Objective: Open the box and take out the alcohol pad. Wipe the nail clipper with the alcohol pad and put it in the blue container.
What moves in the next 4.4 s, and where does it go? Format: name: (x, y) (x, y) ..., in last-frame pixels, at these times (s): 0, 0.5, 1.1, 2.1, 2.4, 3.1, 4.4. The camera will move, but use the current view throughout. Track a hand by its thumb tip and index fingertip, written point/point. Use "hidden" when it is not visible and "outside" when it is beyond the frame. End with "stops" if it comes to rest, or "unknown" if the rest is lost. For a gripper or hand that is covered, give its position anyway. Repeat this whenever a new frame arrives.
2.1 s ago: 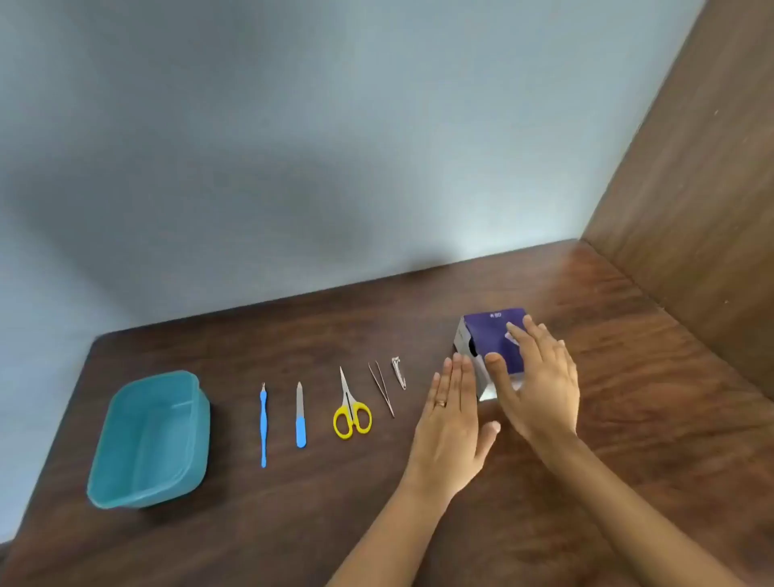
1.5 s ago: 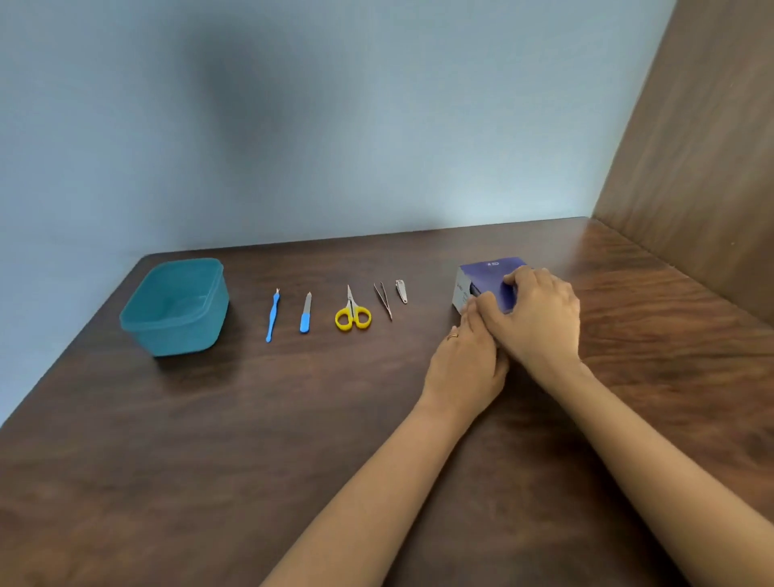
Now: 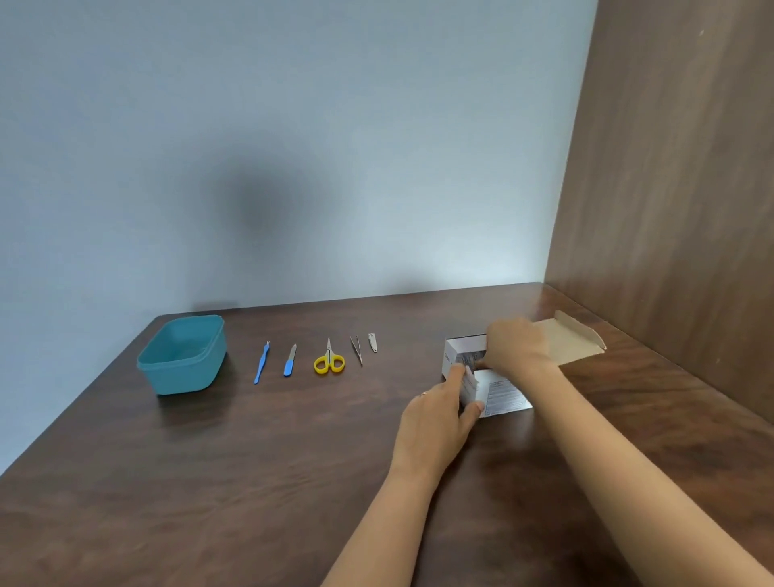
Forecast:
purple and white cardboard box: (486, 376) (493, 370) (496, 367) stops
alcohol pad wrapper: hidden hidden (492, 317) (387, 349) (387, 353) (390, 355) (418, 375)
left hand: (480, 391)/(462, 353) (485, 398)/(466, 369) (485, 386)/(463, 350) (384, 349)/(390, 346) (384, 351)/(386, 349) (389, 354)/(389, 352) (412, 385)/(415, 366)
right hand: (473, 355)/(490, 343) (492, 340)/(496, 338) (491, 298)/(496, 308) (394, 354)/(398, 341) (408, 349)/(402, 346) (405, 346)/(401, 358) (426, 336)/(431, 337)

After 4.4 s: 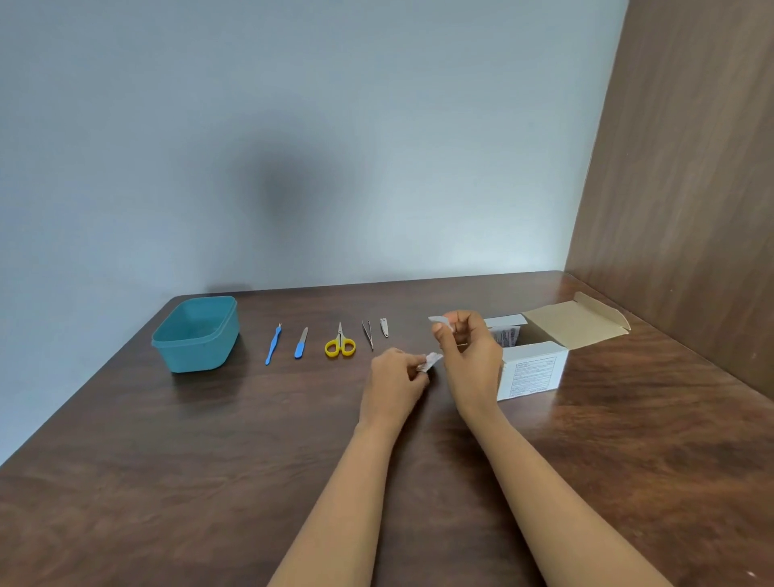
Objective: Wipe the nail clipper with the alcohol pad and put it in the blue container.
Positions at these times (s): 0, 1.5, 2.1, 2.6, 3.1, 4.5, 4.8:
white alcohol pad: (439, 320) (420, 332) (387, 354) (381, 358) (401, 344) (392, 353) (382, 360)
silver nail clipper: (385, 327) (369, 350) (362, 362) (365, 362) (383, 377) stops
left hand: (423, 372)/(426, 352) (371, 351)/(358, 338) (368, 359)/(364, 349) (372, 359)/(369, 350) (391, 376)/(384, 361) (393, 376)/(394, 374) (389, 379)/(388, 382)
right hand: (439, 322)/(444, 323) (420, 336)/(425, 342) (385, 360)/(387, 355) (378, 365)/(378, 361) (396, 347)/(394, 347) (383, 358)/(383, 363) (378, 365)/(378, 370)

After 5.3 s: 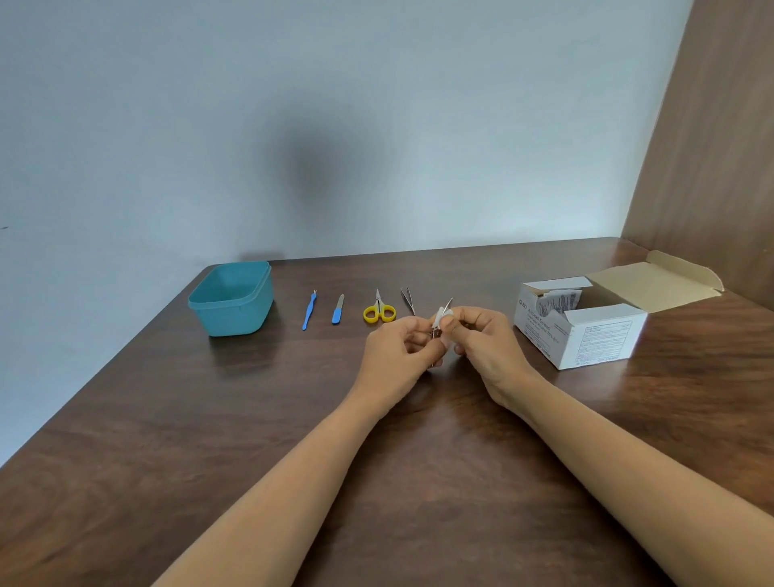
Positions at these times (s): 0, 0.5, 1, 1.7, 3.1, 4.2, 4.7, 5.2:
left hand: (444, 337)/(443, 331) (441, 332)/(447, 344) (438, 332)/(443, 348) (440, 329)/(447, 340) (440, 335)/(450, 346) (445, 338)/(456, 348) (434, 330)/(450, 342) (432, 338)/(453, 341)
right hand: (439, 316)/(431, 327) (441, 309)/(437, 319) (433, 321)/(431, 325) (434, 323)/(434, 316) (442, 318)/(482, 301) (438, 315)/(472, 305) (433, 324)/(467, 304) (431, 321)/(478, 300)

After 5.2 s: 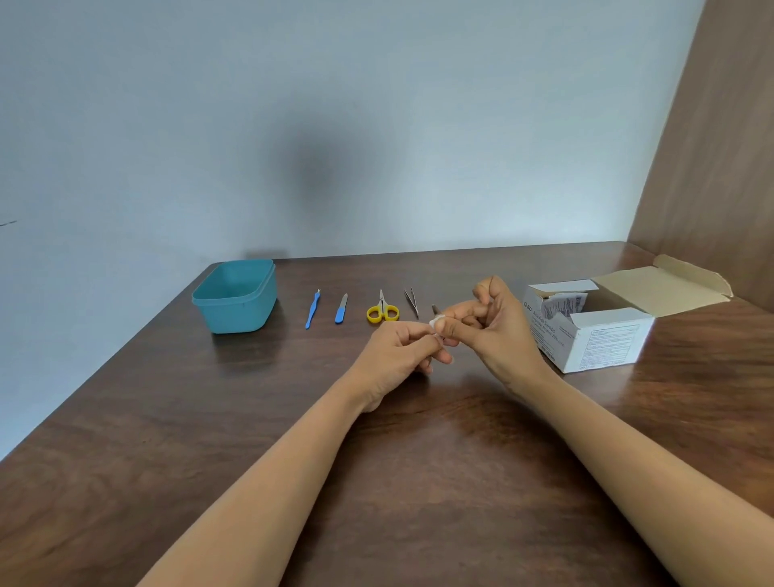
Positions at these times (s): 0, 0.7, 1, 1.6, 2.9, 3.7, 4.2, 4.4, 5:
white alcohol pad: (437, 322) (447, 321) (448, 321) (468, 296) (444, 304) stops
silver nail clipper: (438, 324) (452, 336) (454, 339) (459, 334) (435, 309) (436, 312) (436, 311) (435, 311) (442, 311)
left hand: (436, 339)/(457, 342) (445, 340)/(457, 357) (447, 341)/(461, 355) (453, 340)/(467, 345) (438, 318)/(450, 340) (439, 319)/(451, 338) (438, 320)/(452, 338) (437, 320)/(450, 336) (437, 330)/(444, 339)
right hand: (435, 322)/(483, 301) (449, 312)/(488, 303) (450, 310)/(491, 300) (471, 291)/(503, 293) (443, 317)/(452, 293) (439, 318)/(445, 292) (441, 317)/(453, 295) (438, 318)/(442, 298) (447, 314)/(455, 296)

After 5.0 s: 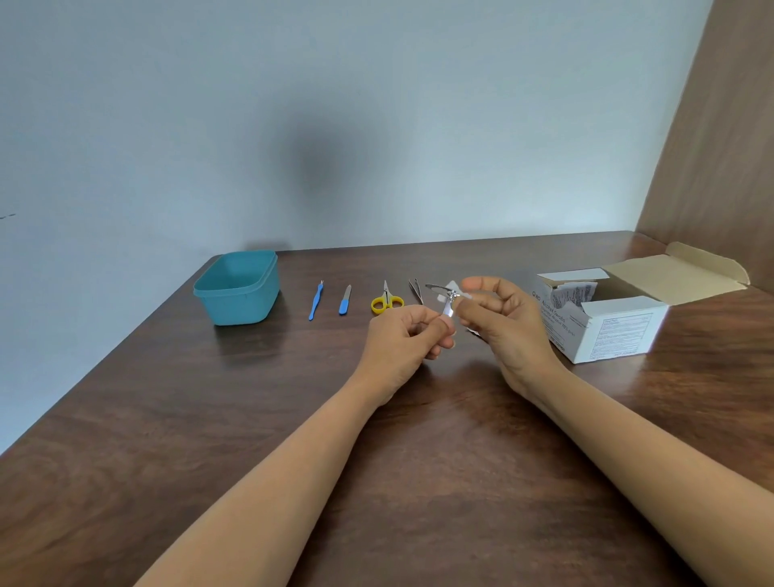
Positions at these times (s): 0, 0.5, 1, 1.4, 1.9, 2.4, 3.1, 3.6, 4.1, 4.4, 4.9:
white alcohol pad: (451, 292) (461, 298) (457, 291) (456, 295) (449, 291) (448, 294) (453, 301) (439, 307) (449, 314) (456, 318) (448, 325)
left hand: (443, 320)/(451, 329) (448, 318)/(450, 330) (449, 320)/(451, 333) (450, 320)/(452, 332) (448, 319)/(452, 331) (449, 319)/(452, 332) (447, 319)/(452, 331) (451, 322)/(455, 333) (435, 302)/(447, 306) (437, 302)/(447, 294) (433, 304)/(442, 293)
right hand: (454, 303)/(463, 285) (451, 302)/(460, 292) (452, 304)/(463, 288) (452, 303)/(464, 292) (450, 304)/(459, 290) (451, 305)/(464, 290) (448, 305)/(461, 300) (449, 307)/(456, 296) (460, 293)/(491, 293) (452, 296)/(485, 296) (444, 303)/(472, 302)

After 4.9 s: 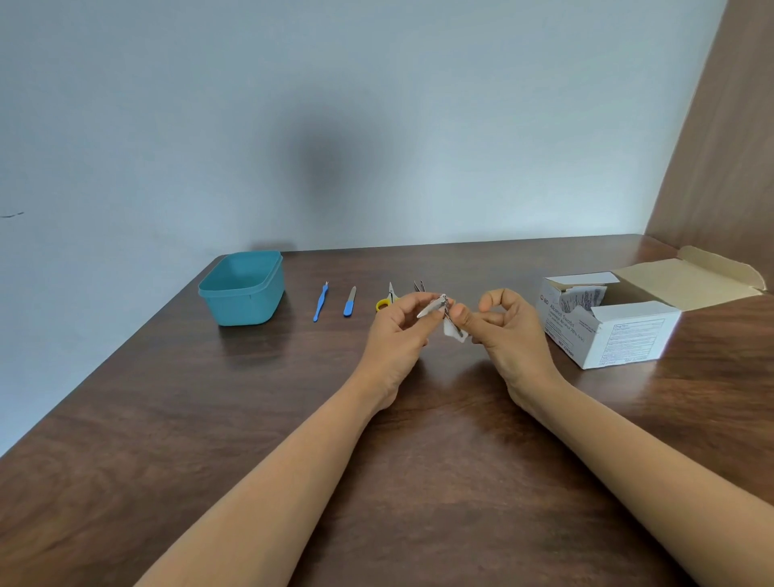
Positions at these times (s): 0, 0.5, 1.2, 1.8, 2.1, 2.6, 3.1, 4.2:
silver nail clipper: (440, 306) (427, 300) (447, 307) (451, 319) (439, 318) (445, 324) (433, 315) (434, 317)
left hand: (439, 307)/(449, 296) (429, 298)/(440, 290) (449, 305)/(458, 299) (445, 304)/(455, 306) (431, 302)/(446, 304) (441, 306)/(452, 312) (426, 306)/(443, 304) (429, 312)/(446, 305)
right hand: (450, 307)/(480, 306) (445, 317)/(451, 301) (457, 297)/(485, 309) (458, 301)/(479, 314) (444, 317)/(474, 310) (452, 307)/(481, 317) (440, 321)/(471, 317) (446, 310)/(469, 322)

